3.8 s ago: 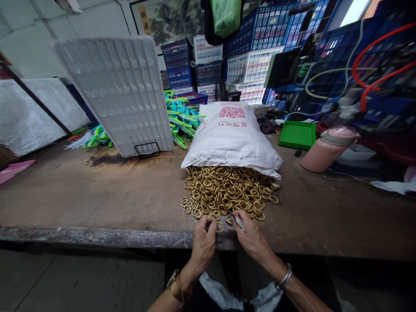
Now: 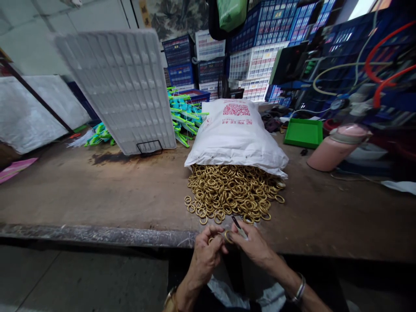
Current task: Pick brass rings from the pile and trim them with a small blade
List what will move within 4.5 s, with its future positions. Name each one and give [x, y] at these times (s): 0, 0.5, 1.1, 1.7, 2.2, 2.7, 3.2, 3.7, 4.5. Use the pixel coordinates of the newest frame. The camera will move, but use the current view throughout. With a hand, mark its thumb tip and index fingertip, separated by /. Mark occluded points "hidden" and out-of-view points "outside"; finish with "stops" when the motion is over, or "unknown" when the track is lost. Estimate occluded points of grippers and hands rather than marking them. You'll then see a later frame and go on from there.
left hand: [224, 234]/[224, 231] [227, 238]/[232, 240] [224, 232]/[225, 238] [223, 234]/[223, 240] [221, 232]/[222, 238] [221, 233]/[220, 241] stops
right hand: [230, 232]/[234, 237] [225, 240]/[229, 244] [224, 228]/[227, 243] [223, 231]/[226, 242] stops

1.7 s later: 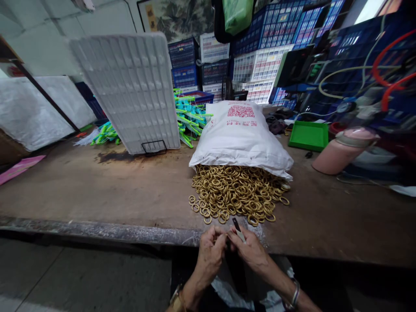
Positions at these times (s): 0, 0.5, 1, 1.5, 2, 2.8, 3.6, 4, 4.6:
small blade with white handle: [239, 230] [242, 229] [241, 229] [240, 229] [241, 229] [240, 231] [231, 242] stops
left hand: [228, 233]/[228, 239] [226, 231]/[227, 237] [226, 232]/[225, 240] [226, 233]/[225, 240] [226, 234]/[224, 242] [224, 233]/[224, 241] [220, 233]/[220, 242] stops
right hand: [228, 230]/[231, 242] [230, 229]/[234, 244] [230, 231]/[234, 247] [229, 230]/[232, 242] [229, 230]/[233, 245] [229, 231]/[233, 244] [225, 240]/[227, 246] [224, 241]/[225, 246] [223, 243]/[225, 250]

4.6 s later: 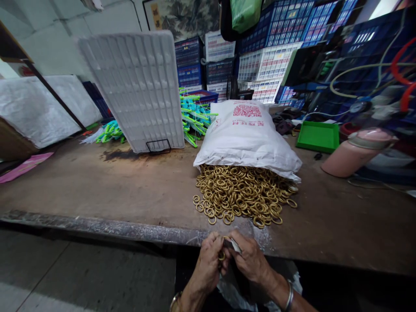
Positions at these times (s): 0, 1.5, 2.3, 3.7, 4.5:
small blade with white handle: [233, 244] [238, 237] [237, 239] [226, 223] [240, 230]
left hand: [222, 234]/[225, 245] [217, 232]/[226, 237] [225, 238]/[225, 246] [217, 231]/[218, 238] [229, 233]/[230, 235]
right hand: [228, 244]/[229, 251] [228, 232]/[231, 243] [227, 236]/[230, 245] [236, 227]/[224, 215] [231, 226]/[232, 237]

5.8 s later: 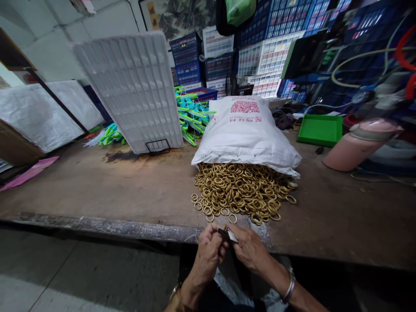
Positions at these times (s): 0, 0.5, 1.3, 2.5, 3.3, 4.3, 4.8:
small blade with white handle: [229, 235] [228, 224] [230, 218] [239, 222] [233, 228] [234, 223] [232, 222]
bunch of brass rings: hidden hidden [211, 253] [209, 250] [215, 246] stops
brass ring: [225, 230] [231, 243] hidden hidden hidden hidden hidden
left hand: [223, 228]/[222, 233] [229, 241]/[228, 249] [214, 233]/[214, 232] [212, 231]/[212, 237] [218, 227]/[216, 236] [222, 231]/[226, 234] [220, 231]/[224, 238]
right hand: [236, 241]/[228, 237] [236, 233]/[230, 229] [235, 221]/[235, 219] [228, 224]/[233, 231] [223, 227]/[225, 233] [223, 232]/[226, 239] [222, 224]/[228, 239]

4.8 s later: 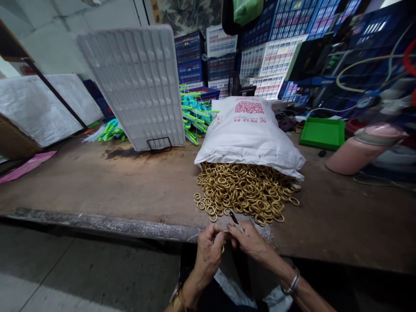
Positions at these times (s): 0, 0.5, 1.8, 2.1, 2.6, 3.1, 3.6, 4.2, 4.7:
small blade with white handle: [237, 223] [235, 222] [234, 234] [231, 236] [233, 236] [229, 231] [229, 233] [242, 224] [234, 226]
right hand: [227, 224]/[233, 240] [226, 225]/[233, 242] [238, 243]/[231, 243] [241, 246]/[229, 240] [245, 246]/[233, 238] [240, 238]/[231, 233] [240, 240]/[230, 233] [233, 224]/[234, 234] [225, 227]/[229, 240]

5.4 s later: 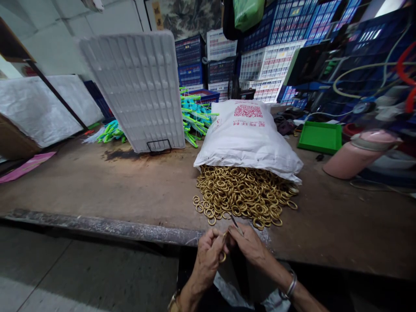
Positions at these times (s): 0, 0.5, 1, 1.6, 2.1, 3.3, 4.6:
small blade with white handle: [237, 225] [231, 237] [230, 218] [232, 218] [232, 223] [230, 228] [209, 214]
bunch of brass rings: [223, 257] [224, 254] [210, 246] [207, 237] [217, 243] [221, 242] [197, 239]
left hand: [224, 233]/[224, 243] [225, 233]/[223, 241] [211, 224]/[214, 232] [208, 219]/[210, 225] [221, 222]/[223, 231] [223, 220]/[224, 227] [200, 222]/[201, 223]
right hand: [229, 227]/[232, 241] [241, 243]/[232, 240] [235, 222]/[233, 217] [233, 220]/[230, 219] [225, 221]/[225, 225] [237, 232]/[229, 230] [218, 219]/[212, 213]

